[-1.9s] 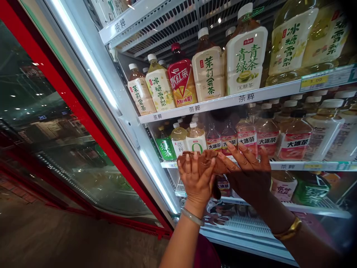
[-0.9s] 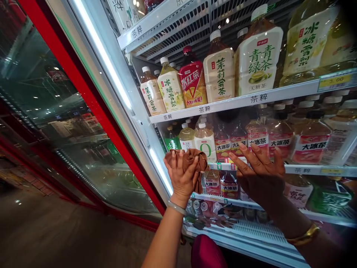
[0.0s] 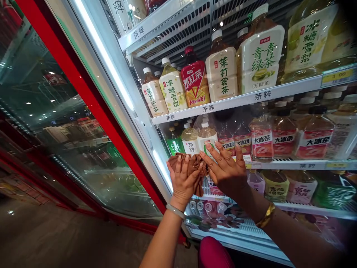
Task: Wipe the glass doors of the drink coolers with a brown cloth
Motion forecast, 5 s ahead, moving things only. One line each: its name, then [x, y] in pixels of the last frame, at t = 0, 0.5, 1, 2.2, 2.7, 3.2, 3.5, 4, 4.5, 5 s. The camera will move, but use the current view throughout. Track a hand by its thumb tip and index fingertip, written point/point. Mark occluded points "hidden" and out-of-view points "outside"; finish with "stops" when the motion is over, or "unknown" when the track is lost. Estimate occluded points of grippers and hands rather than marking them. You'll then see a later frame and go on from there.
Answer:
brown cloth: [188, 167] [182, 171] [180, 168] [254, 186] [272, 186] [292, 181] [304, 177] outside [354, 191] [339, 187]
left hand: [196, 170]/[200, 162] [187, 175]/[188, 165] [187, 172]/[177, 161] [250, 193]/[253, 178] [275, 193]/[298, 184] [299, 196]/[309, 180] [303, 205]/[284, 179] [314, 202]/[321, 178] [285, 186]/[292, 170] [280, 188]/[291, 170]
right hand: [208, 163]/[200, 151] [208, 163]/[200, 153] [216, 169]/[205, 160] [272, 186]/[262, 173] [306, 191]/[295, 181] [348, 197]/[352, 179] [313, 207]/[318, 185] [354, 192]/outside [331, 192]/[350, 179] [318, 188]/[322, 174]

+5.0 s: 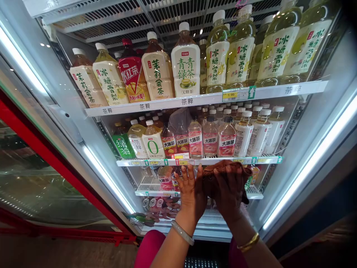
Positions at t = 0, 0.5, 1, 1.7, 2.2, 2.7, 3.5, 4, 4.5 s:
brown cloth: [225, 179] [230, 174] [234, 175] [257, 174] [263, 177] [268, 165] [277, 141] [259, 88] [256, 46]
left hand: [200, 182]/[200, 167] [204, 182]/[199, 167] [207, 182]/[200, 167] [209, 180]/[201, 166] [212, 179]/[211, 164] [216, 179]/[214, 165] [223, 165]/[226, 150] [195, 127]/[201, 101] [177, 92]/[171, 49]
right hand: [218, 181]/[216, 170] [225, 179]/[223, 167] [224, 179]/[225, 166] [239, 180]/[248, 169] [247, 182]/[249, 169] unknown

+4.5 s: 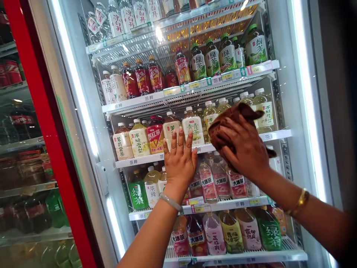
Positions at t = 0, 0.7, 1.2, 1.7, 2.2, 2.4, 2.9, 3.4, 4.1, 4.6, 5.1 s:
brown cloth: [235, 128] [215, 139] [216, 138] [196, 139] [195, 150] [191, 151] [203, 144] [206, 159] [189, 135] [184, 134] [178, 135]
left hand: [193, 149]/[190, 131] [193, 151]/[190, 132] [192, 151]/[191, 133] [219, 163]/[210, 134] [201, 150]/[201, 135] [202, 155]/[205, 139] [214, 155]/[215, 134] [220, 165]/[218, 144] [201, 144]/[201, 124] [199, 142]/[195, 123] [192, 142]/[189, 124]
right hand: [219, 148]/[215, 131] [210, 159]/[202, 143] [209, 153]/[203, 136] [204, 156]/[192, 144] [213, 139]/[210, 118] [216, 137]/[212, 118] [217, 136]/[209, 119] [218, 136]/[209, 119] [217, 136]/[208, 120] stops

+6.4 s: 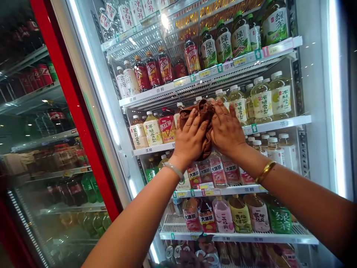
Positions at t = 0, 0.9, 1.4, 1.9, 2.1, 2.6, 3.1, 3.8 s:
brown cloth: [198, 128] [159, 130] [146, 132] [144, 137] [139, 141] [130, 153] [154, 152] [159, 157]
left hand: [206, 134]/[208, 119] [170, 132]/[166, 119] [155, 131]/[151, 118] [150, 138]/[145, 126] [150, 139]/[139, 127] [139, 153]/[131, 139] [163, 159]/[160, 145] [170, 161]/[160, 146]
right hand: [210, 125]/[206, 105] [189, 131]/[185, 112] [189, 132]/[184, 113] [190, 132]/[184, 113] [190, 133]/[183, 113] [190, 133]/[183, 112] [188, 136]/[183, 115] [182, 153]/[178, 135]

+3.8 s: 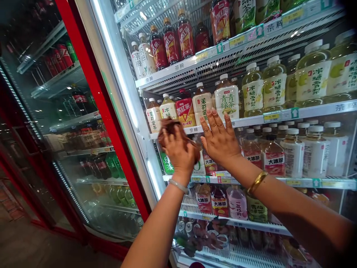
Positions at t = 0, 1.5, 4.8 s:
brown cloth: [177, 140] [212, 173] [266, 175]
left hand: [188, 145]/[179, 128] [219, 180]/[219, 165] [232, 186]/[220, 163]
right hand: [202, 138]/[201, 117] [223, 161]/[214, 147] [252, 181]/[250, 169]

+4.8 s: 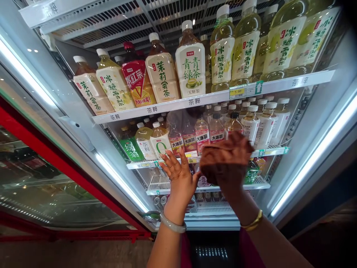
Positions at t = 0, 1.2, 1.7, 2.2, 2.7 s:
brown cloth: [224, 158] [224, 173] [228, 175] [236, 173] [239, 176]
left hand: [195, 169]/[180, 151] [195, 169]/[181, 152] [196, 169]/[182, 152] [196, 170]/[181, 152] [201, 174]/[186, 156]
right hand: [211, 165]/[210, 154] [217, 172]/[216, 164] [220, 173]/[218, 164] [228, 171]/[225, 162] [230, 172]/[229, 164]

